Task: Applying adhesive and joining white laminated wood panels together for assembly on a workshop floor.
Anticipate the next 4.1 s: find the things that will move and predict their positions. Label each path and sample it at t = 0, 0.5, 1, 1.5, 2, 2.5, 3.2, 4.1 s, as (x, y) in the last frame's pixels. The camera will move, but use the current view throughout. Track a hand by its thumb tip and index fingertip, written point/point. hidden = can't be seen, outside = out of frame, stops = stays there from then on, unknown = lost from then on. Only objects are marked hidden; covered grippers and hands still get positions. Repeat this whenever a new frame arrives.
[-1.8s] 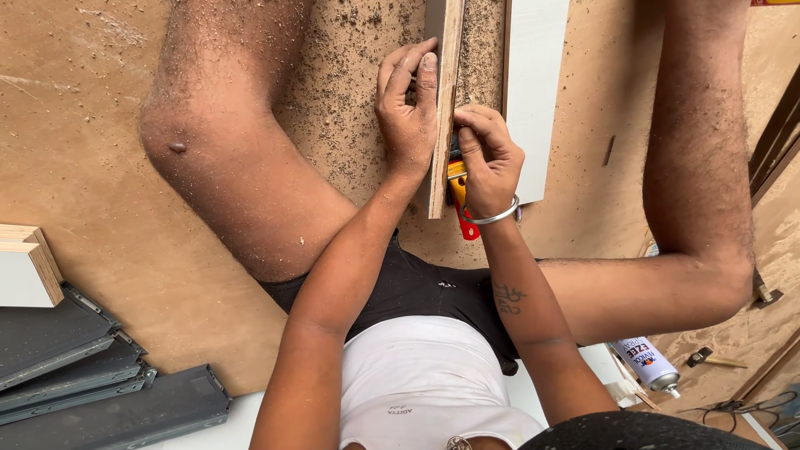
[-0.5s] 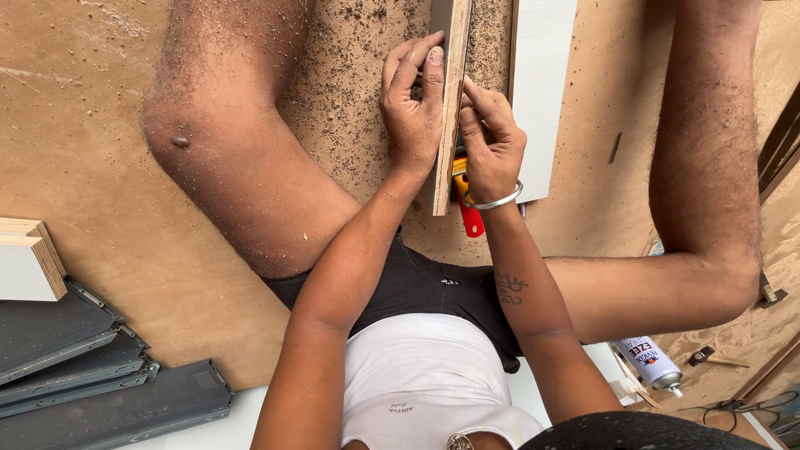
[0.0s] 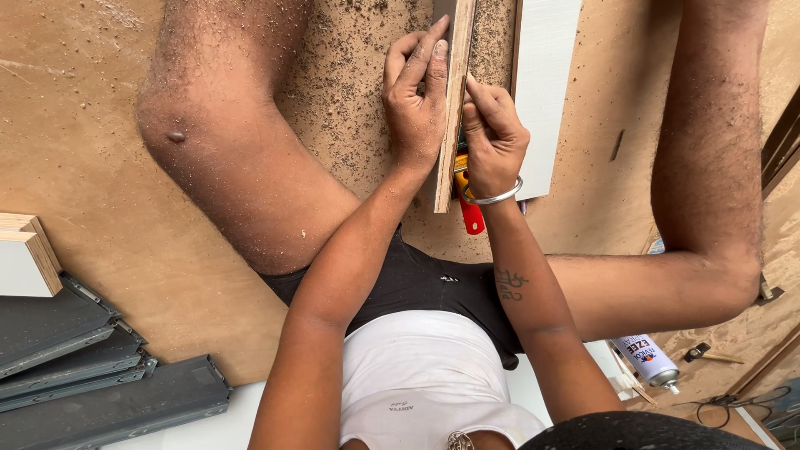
grey laminated plywood panel: (454, 100) (453, 102) (452, 104) (453, 106) (451, 114) stops
left hand: (442, 55)/(444, 28) (441, 56)/(445, 28) (439, 57)/(443, 29) (438, 59)/(442, 30) (440, 60)/(440, 34) stops
right hand: (463, 108)/(468, 79) (461, 119)/(466, 93) (474, 138)/(463, 99) (490, 172)/(465, 101) (460, 167)/(460, 99) (451, 169)/(463, 105) stops

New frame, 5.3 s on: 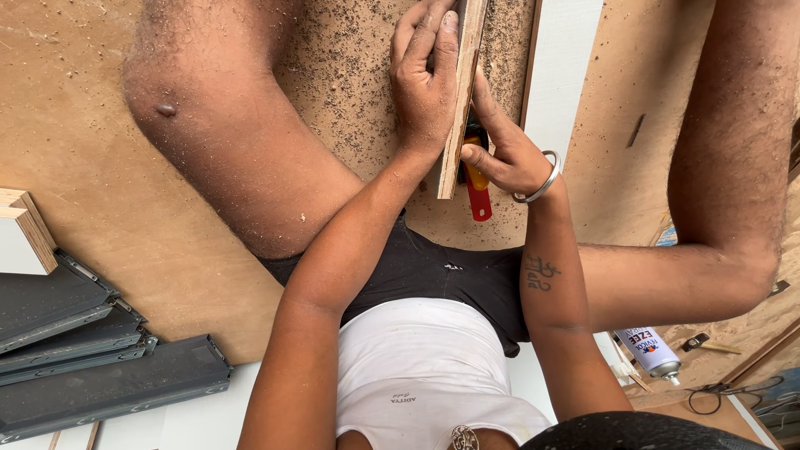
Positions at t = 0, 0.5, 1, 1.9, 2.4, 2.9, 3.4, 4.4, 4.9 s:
grey laminated plywood panel: (462, 91) (462, 91) (463, 82) (467, 72) (468, 74) (468, 76) (467, 76) (467, 64) (464, 60)
thin metal blade: (635, 130) (635, 130) (635, 130) (635, 130) (635, 130) (635, 130) (635, 130) (641, 119) (504, 59)
left hand: (449, 32)/(451, 2) (448, 31)/(450, 1) (448, 27)/outside (449, 49)/(449, 18) (473, 117)/(446, 31) (471, 112)/(446, 29) (473, 106)/(448, 31) (465, 108)/(437, 32) (437, 69)/(434, 21)
right hand: (460, 155)/(477, 75) (460, 153)/(476, 72) (459, 152)/(476, 69) (456, 153)/(476, 65) (459, 143)/(480, 68) (456, 146)/(476, 90) (461, 145)/(473, 93) (648, 125)/(651, 125) (569, 58)/(577, 51)

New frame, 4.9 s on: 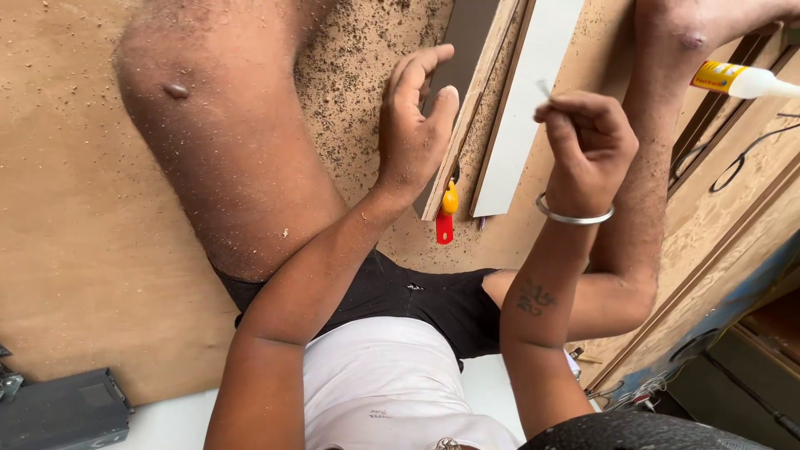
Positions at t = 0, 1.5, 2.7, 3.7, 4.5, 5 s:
grey laminated plywood panel: (470, 90) (467, 78) (459, 84) (458, 83) (454, 79) (461, 88)
thin metal blade: (545, 91) (476, 66) (448, 85) (441, 93) (433, 100) hidden
left hand: (446, 92)/(447, 51) (453, 134)/(460, 80) stops
right hand: (562, 105)/(571, 101) (524, 45)/(501, 60) (498, 69)/(470, 82) (500, 75)/(466, 88) (493, 74)/(458, 94) (513, 55)/(477, 85)

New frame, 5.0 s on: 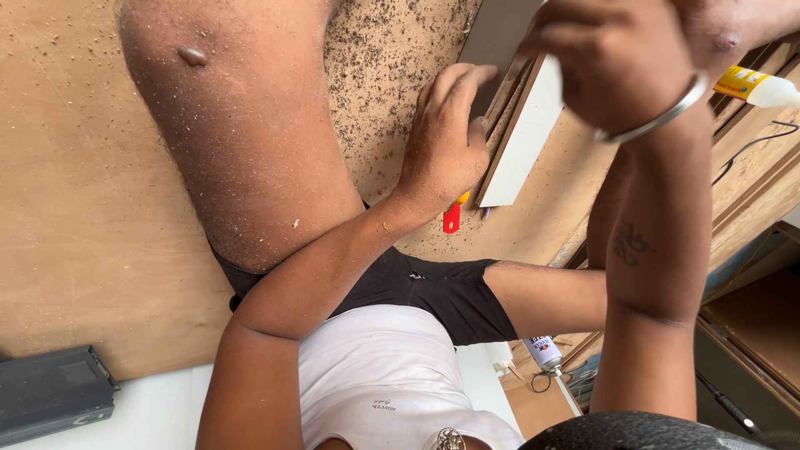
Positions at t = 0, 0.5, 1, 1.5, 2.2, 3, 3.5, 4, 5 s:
grey laminated plywood panel: (498, 75) (479, 79) (479, 79) (480, 85) (491, 72) (487, 73) (484, 76) (485, 78) (467, 79)
thin metal blade: hidden hidden hidden hidden (524, 50) (528, 52) (505, 96) (487, 131) hidden
left hand: (470, 124)/(488, 68) (443, 86)/(451, 40) (447, 78)/(448, 37) (463, 147)/(469, 73) (462, 139)/(470, 79) (460, 139)/(471, 79) (459, 140)/(468, 80) (460, 139)/(470, 82) (452, 147)/(458, 97)
right hand: (559, 44)/(516, 73) (501, 134)/(466, 146) (490, 125)/(465, 126) (512, 104)/(486, 102) (547, 32)/(525, 41) (543, 57)/(551, 64) (534, 71)/(529, 78) (511, 130)/(503, 133) (503, 102)/(471, 109)

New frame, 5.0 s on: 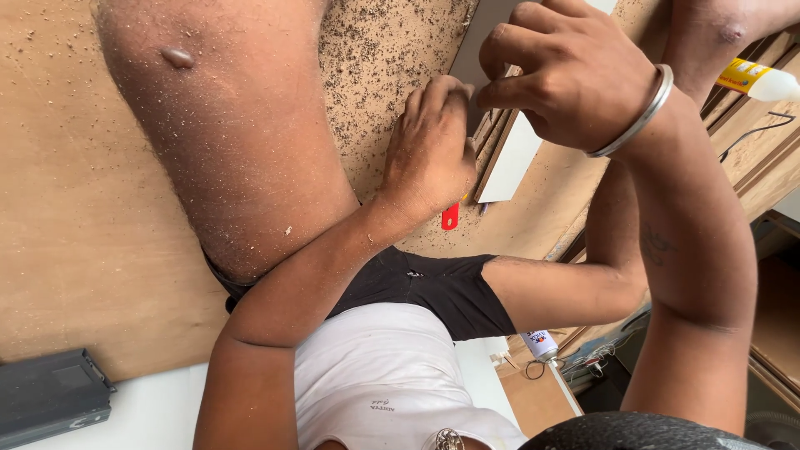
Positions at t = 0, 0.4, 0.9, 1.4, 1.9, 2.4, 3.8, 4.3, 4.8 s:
grey laminated plywood panel: (478, 72) (481, 78) (494, 72) (494, 70) (497, 73) (498, 85) (490, 110) stops
thin metal blade: hidden hidden (544, 28) (560, 21) (551, 58) (582, 80) (523, 149) (499, 174) (473, 174)
left hand: (458, 143)/(466, 90) (453, 146)/(461, 89) (460, 142)/(462, 82) (459, 141)/(461, 78) (458, 140)/(464, 75) (466, 129)/(505, 52) (474, 131)/(508, 59) (473, 126)/(510, 55) (477, 123)/(506, 56)
right hand: (515, 98)/(482, 106) (529, 81)/(492, 93) outside/(551, 11) (590, 17)/(591, 15) (568, 67)/(563, 67) (569, 93)/(560, 89) (520, 162)/(512, 157) (499, 187)/(494, 186) (468, 192)/(477, 185)

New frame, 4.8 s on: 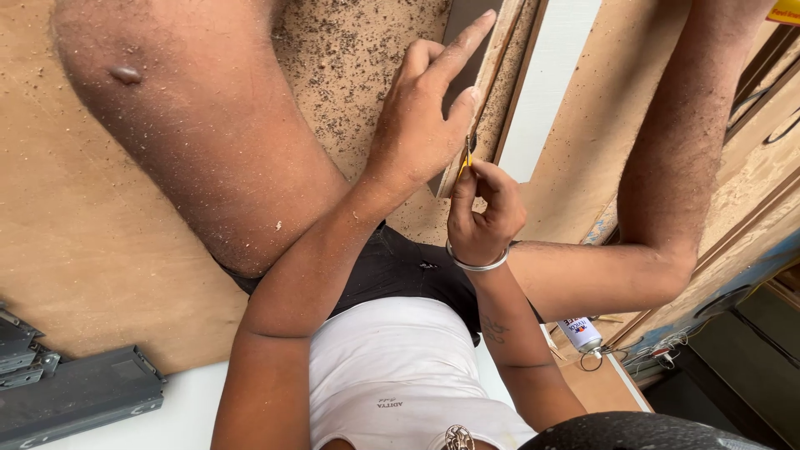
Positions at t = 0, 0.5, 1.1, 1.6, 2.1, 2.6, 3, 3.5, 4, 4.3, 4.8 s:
thin metal blade: (469, 150) (464, 168) (459, 187) (470, 145) (470, 150) (471, 155) (459, 190) (444, 209) (444, 208) (448, 202) (455, 185)
left hand: (468, 94)/(485, 17) (469, 93)/(469, 31) (469, 94)/(469, 30) (472, 93)/(471, 32) (469, 91)/(469, 31) (469, 88)/(468, 33) (467, 92)/(467, 38) stops
right hand: (465, 169)/(473, 161) (443, 206)/(465, 207) (455, 200)/(477, 201) (464, 161)/(485, 165) (469, 213)/(486, 214) (471, 169)/(491, 162) (459, 204)/(475, 204) (439, 223)/(457, 222) (447, 226)/(456, 222) (450, 219)/(461, 215) (458, 203)/(472, 197)

